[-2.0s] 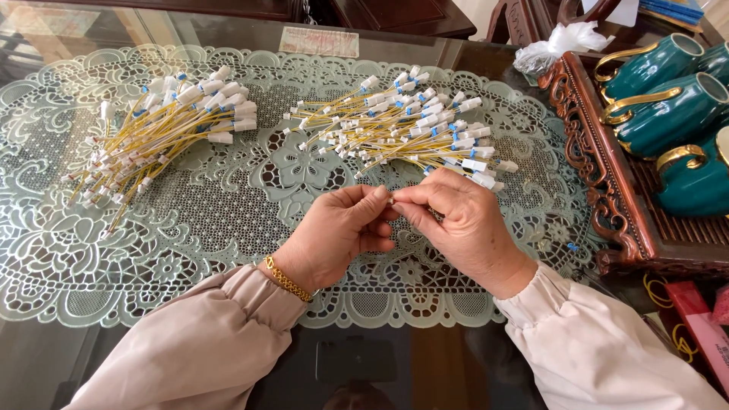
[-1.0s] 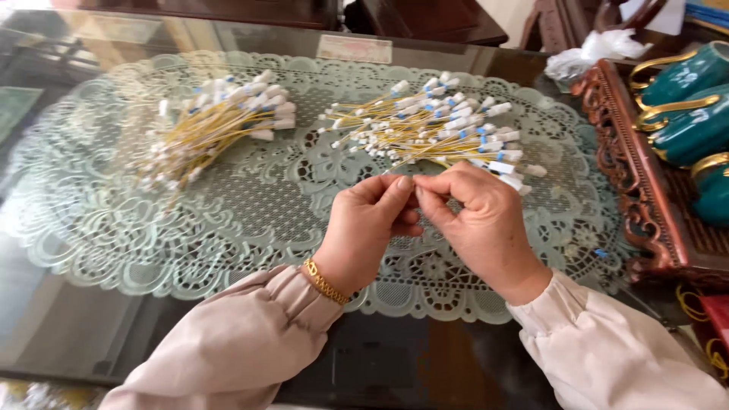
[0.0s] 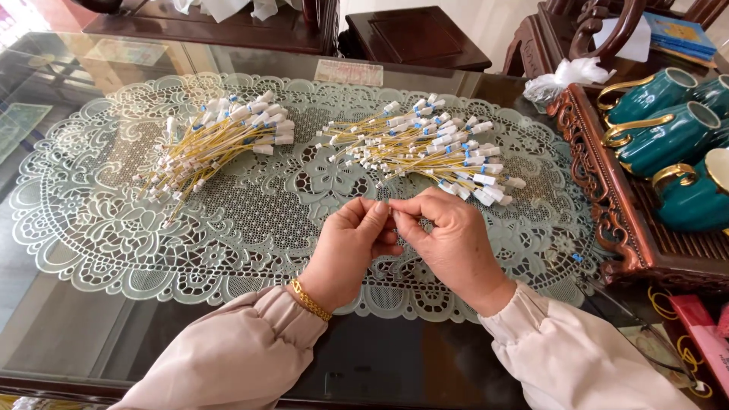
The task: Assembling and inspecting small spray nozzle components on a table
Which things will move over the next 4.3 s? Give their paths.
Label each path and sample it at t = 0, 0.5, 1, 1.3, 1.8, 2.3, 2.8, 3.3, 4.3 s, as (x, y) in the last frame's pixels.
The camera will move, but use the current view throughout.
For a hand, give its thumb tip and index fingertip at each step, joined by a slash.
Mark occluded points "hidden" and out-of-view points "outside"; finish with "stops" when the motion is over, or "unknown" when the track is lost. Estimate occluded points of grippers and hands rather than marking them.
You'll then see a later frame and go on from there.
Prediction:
small white plastic nozzle piece: (388, 205) (388, 205) (389, 205) (391, 210) (397, 217) (396, 215) (390, 212) (393, 212) hidden

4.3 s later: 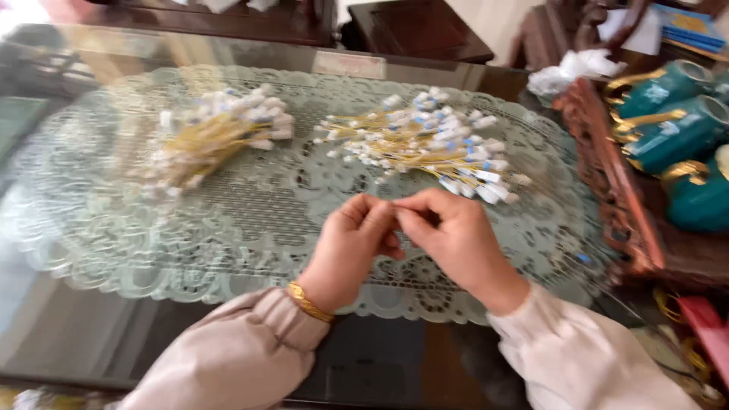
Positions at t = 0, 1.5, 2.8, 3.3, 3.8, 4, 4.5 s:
clear plastic bag of red parts: hidden outside (424, 222) (413, 230) (436, 237) (411, 202) (426, 204)
thin rubber band: hidden hidden hidden hidden (452, 204) (431, 196) hidden
left hand: (389, 205)/(396, 219) (351, 158)/(351, 114) (428, 223)/(421, 221) (417, 237)/(415, 225) (423, 245)/(446, 206) (411, 206)/(404, 172) (421, 202)/(399, 182)
right hand: (403, 215)/(397, 206) outside (440, 199)/(436, 199) (430, 217)/(430, 221) (465, 173)/(458, 183) (449, 197)/(443, 207) (473, 192)/(469, 210)

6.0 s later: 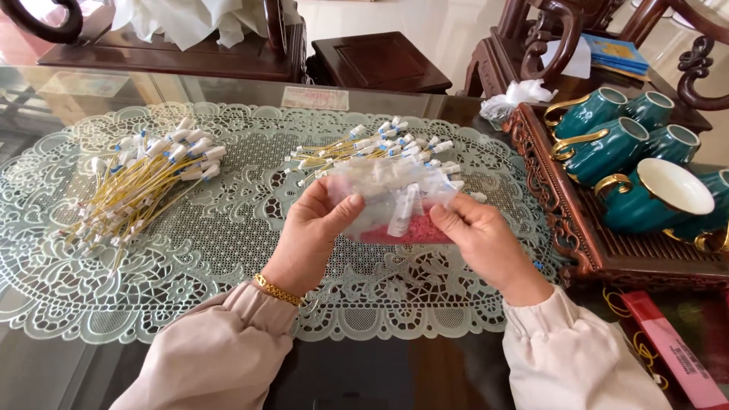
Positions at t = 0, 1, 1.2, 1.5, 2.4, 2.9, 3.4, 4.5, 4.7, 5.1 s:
clear plastic bag of red parts: (393, 205) (403, 207) (425, 203) (449, 196) (440, 212) (438, 213) (440, 214) (449, 208) stops
left hand: (363, 194)/(361, 189) (376, 202)/(360, 214) (371, 202)/(365, 192) (376, 217)/(381, 206) (370, 238)/(376, 221) (360, 233)/(376, 226) (362, 241)/(378, 222) (352, 242)/(383, 219) stops
right hand: (429, 201)/(416, 228) (419, 216)/(393, 213) (432, 205)/(424, 200) (469, 189)/(460, 193) (456, 202)/(452, 204) (454, 206)/(453, 212) (448, 205)/(448, 213) (459, 202)/(455, 200) (455, 202)/(452, 197) (459, 199)/(451, 194)

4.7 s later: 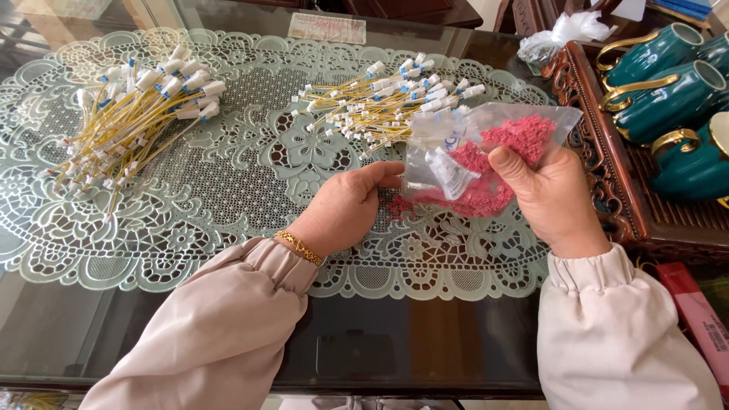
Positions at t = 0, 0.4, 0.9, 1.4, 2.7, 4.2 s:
clear plastic bag of red parts: (484, 159) (488, 157) (494, 146) (523, 139) (444, 162) (386, 188)
left hand: (368, 192)/(403, 168) (368, 191)/(403, 169) (371, 187)/(402, 161) (459, 125)/(447, 98) (484, 203)/(476, 180) (387, 163)/(378, 172)
right hand: (492, 151)/(486, 145) (498, 147)/(487, 142) (518, 135)/(503, 141) (577, 116)/(543, 122) (458, 133)/(452, 138) (420, 272)/(450, 204)

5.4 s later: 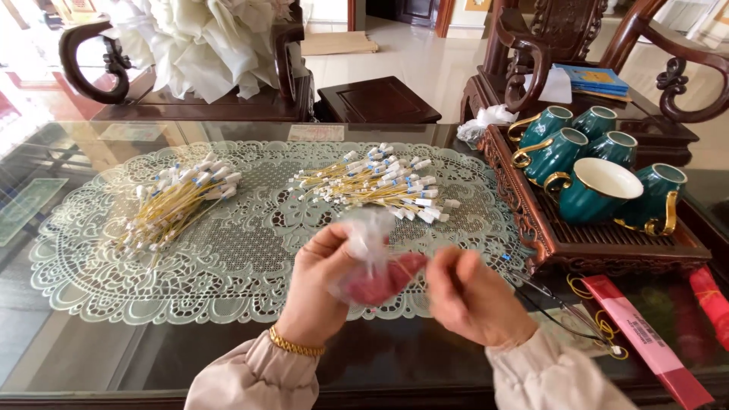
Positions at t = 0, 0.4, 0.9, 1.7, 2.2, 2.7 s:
clear plastic bag of red parts: (374, 262) (407, 299) (689, 261) (627, 279) hidden hidden
bunch of yellow tubes with white and blue nozzles: (374, 182) (374, 182) (374, 182) (374, 182) (357, 171) (364, 173)
left hand: (365, 246)/(362, 244) (412, 297)/(400, 279) (395, 298)/(400, 246) (345, 217)/(350, 213) (347, 213)/(344, 208) (343, 207)/(344, 204)
right hand: (471, 258)/(439, 267) (412, 319)/(404, 277) (696, 306)/(690, 287) (423, 229)/(414, 227) (379, 200)/(379, 193) (383, 217)/(382, 216)

